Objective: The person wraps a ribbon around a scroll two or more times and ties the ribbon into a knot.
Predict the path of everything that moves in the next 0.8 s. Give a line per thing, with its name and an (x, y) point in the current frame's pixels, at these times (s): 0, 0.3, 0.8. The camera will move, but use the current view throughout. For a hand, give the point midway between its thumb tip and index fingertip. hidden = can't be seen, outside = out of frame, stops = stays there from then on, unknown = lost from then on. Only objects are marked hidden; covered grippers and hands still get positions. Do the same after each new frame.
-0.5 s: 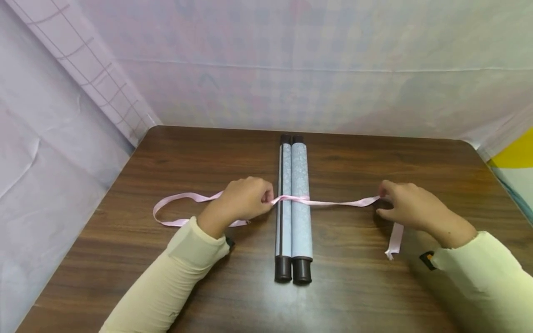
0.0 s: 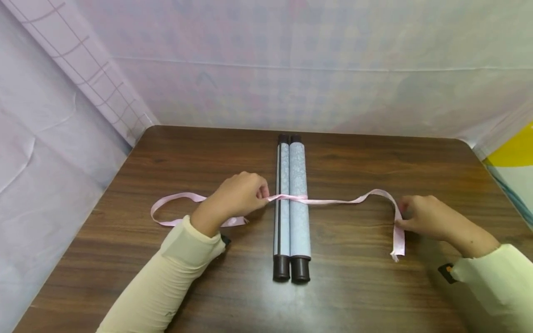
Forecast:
right hand: (393, 219) (389, 208) (356, 154)

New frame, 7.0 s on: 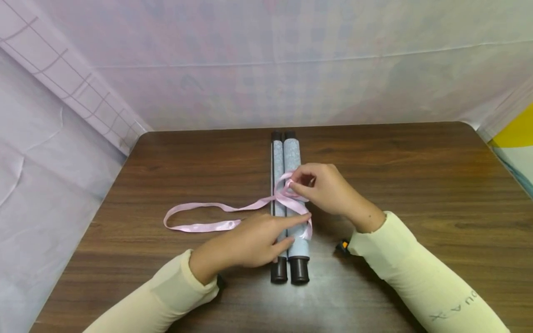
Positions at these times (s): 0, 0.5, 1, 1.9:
left hand: (300, 227) (298, 232) (294, 232) (285, 189)

